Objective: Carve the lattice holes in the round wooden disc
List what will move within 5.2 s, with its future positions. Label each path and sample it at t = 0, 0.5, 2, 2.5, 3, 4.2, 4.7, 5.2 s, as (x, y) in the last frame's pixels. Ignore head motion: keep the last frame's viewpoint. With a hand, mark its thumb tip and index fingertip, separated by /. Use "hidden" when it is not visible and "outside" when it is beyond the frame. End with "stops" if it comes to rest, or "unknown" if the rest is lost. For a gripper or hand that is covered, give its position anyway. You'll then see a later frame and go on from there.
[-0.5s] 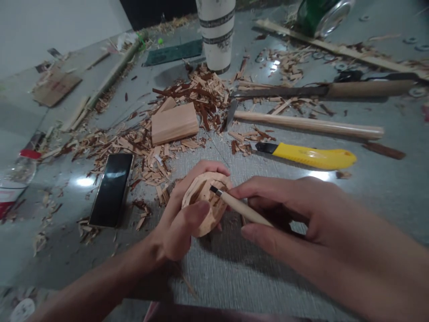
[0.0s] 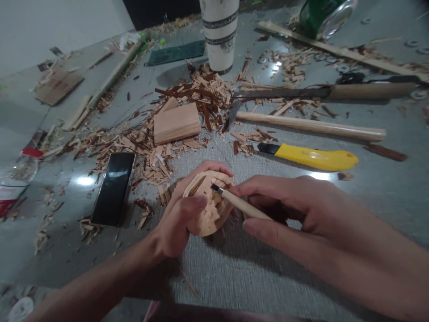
round wooden disc with lattice holes: (208, 203) (208, 194) (209, 202) (212, 203) (213, 198) (207, 217) (209, 217) (213, 221)
small carving chisel with wooden handle: hidden hidden hidden (247, 206) (238, 206) (250, 194) (252, 195) (245, 202)
left hand: (217, 203)/(232, 177) (222, 209)/(227, 170) (222, 218)/(231, 171) (232, 222)/(237, 182) (232, 219)/(223, 167) (192, 195)/(231, 186) (197, 189)/(233, 188) (213, 199)/(234, 196)

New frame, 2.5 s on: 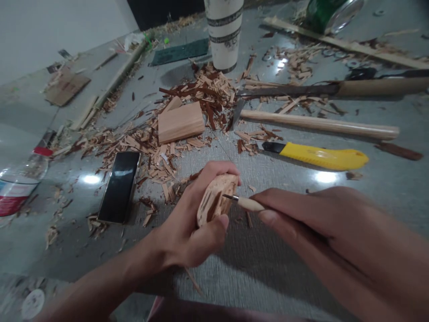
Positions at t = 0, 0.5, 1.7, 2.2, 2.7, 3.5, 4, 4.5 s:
round wooden disc with lattice holes: (217, 201) (217, 197) (211, 216) (213, 215) (218, 219) (212, 241) (206, 234) (214, 221)
small carving chisel with wooden handle: (252, 205) (242, 204) (255, 193) (256, 194) (250, 200) (260, 213) (274, 203) (244, 185)
left hand: (236, 220)/(242, 181) (237, 217)/(228, 165) (197, 193)/(236, 185) (201, 188)/(238, 187) (218, 197)/(238, 195) (206, 203)/(249, 209) (188, 194)/(253, 190) (219, 193)/(233, 198)
right hand: (257, 224)/(270, 244) (243, 229)/(250, 240) (260, 199)/(256, 204) (265, 201)/(268, 211) (290, 235)/(259, 225) (261, 220)/(273, 231) (281, 209)/(274, 208) unknown

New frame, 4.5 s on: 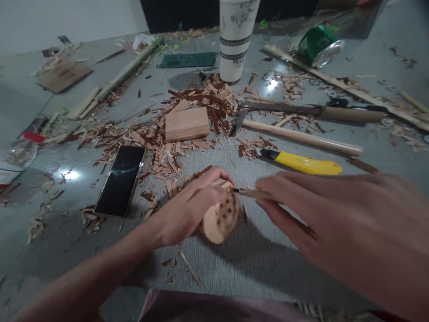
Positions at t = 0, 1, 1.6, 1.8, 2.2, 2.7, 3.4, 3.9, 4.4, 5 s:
round wooden disc with lattice holes: (221, 213) (224, 210) (235, 194) (235, 194) (235, 194) (235, 194) stops
small carving chisel with wooden handle: (251, 182) (212, 155) (217, 158) (219, 161) (223, 169) (229, 174) (229, 166) (228, 164) (229, 164) (236, 172)
hammer with light wooden handle: (296, 136) (296, 136) (296, 136) (296, 136) (296, 136) (296, 136) (296, 118) outside outside (314, 136)
left hand: (230, 186)/(238, 193) (216, 177)/(219, 182) (222, 175)/(225, 175) (224, 176)/(225, 178) (227, 182)/(225, 180) (228, 186)/(226, 184) (228, 183)/(226, 185) (229, 180)/(226, 185) (225, 180)/(224, 185) (227, 204)/(212, 176)

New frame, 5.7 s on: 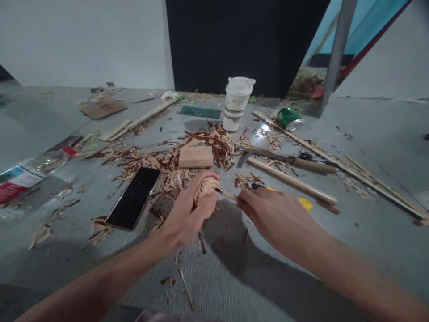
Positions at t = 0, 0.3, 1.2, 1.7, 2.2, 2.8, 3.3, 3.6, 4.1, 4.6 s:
round wooden disc with lattice holes: (206, 191) (207, 202) (214, 206) (212, 209) (212, 206) (214, 179) (203, 182) (200, 184) (207, 182) (204, 181)
small carving chisel with wooden handle: (232, 197) (236, 202) (237, 208) (239, 210) (266, 191) (263, 183) (261, 182) (258, 183) (254, 188) (252, 187)
left hand: (217, 187)/(219, 179) (212, 191)/(218, 183) (224, 200)/(228, 194) (212, 199)/(221, 186) (208, 189)/(227, 190) (216, 192)/(220, 168) (211, 196)/(217, 181) (207, 188)/(206, 169) (216, 195)/(224, 177) (208, 190)/(208, 173)
right hand: (239, 200)/(247, 209) (236, 204)/(247, 215) (250, 216)/(252, 225) (242, 209)/(248, 227) (263, 188)/(258, 202) (262, 180)/(259, 197) (261, 180)/(258, 197) (260, 180)/(255, 197) (255, 185)/(253, 202) (255, 185)/(251, 201)

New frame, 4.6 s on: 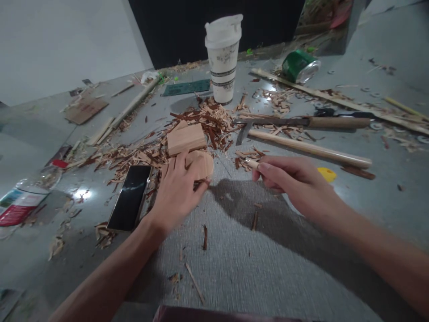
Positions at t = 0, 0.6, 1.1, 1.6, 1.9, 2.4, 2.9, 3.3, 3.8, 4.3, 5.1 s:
round wooden disc with lattice holes: (199, 169) (213, 178) (211, 181) (217, 197) (222, 210) (222, 207) (224, 205) (224, 204) stops
small carving chisel with wooden handle: (255, 165) (255, 168) (255, 164) (254, 171) (254, 171) (250, 175) (248, 178) (248, 177) stops
left hand: (205, 178)/(202, 159) (219, 192)/(216, 165) (200, 171)/(222, 157) unknown
right hand: (255, 164)/(254, 184) (254, 165)/(254, 185) (256, 163)/(255, 185) (250, 168)/(253, 192) (250, 168)/(253, 192) (246, 172)/(255, 198) (243, 176)/(249, 201) (245, 177)/(249, 200) (244, 175)/(252, 200) (245, 175)/(255, 200) (244, 175)/(255, 201)

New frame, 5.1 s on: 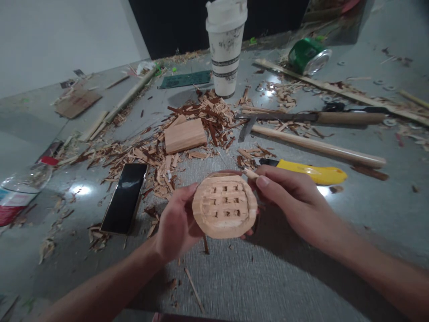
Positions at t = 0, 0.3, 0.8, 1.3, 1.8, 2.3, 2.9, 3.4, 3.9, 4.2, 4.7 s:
round wooden disc with lattice holes: (225, 206) (224, 205) (224, 205) (224, 205) (223, 204) (223, 202) (220, 199) (221, 202) (219, 204) (216, 205) (206, 205)
small carving chisel with wooden handle: (254, 175) (254, 176) (253, 175) (253, 175) (253, 174) (253, 175) (261, 169) (263, 166) (262, 172) (258, 178) (252, 197)
left hand: (203, 179)/(244, 173) (205, 179)/(243, 174) (206, 179)/(244, 172) (205, 180)/(245, 175) (201, 179)/(242, 174) (202, 177)/(241, 174) (196, 178)/(236, 170) (194, 180)/(238, 171) (195, 184)/(236, 174) (193, 186)/(231, 171) (181, 180)/(219, 168)
right hand: (250, 176)/(261, 205) (250, 176)/(262, 206) (250, 177)/(259, 205) (249, 176)/(257, 203) (250, 176)/(258, 203) (250, 176)/(259, 201) (257, 171)/(258, 190) (262, 169)/(259, 187) (262, 174)/(257, 191) (258, 179)/(258, 198) (255, 204)/(255, 209)

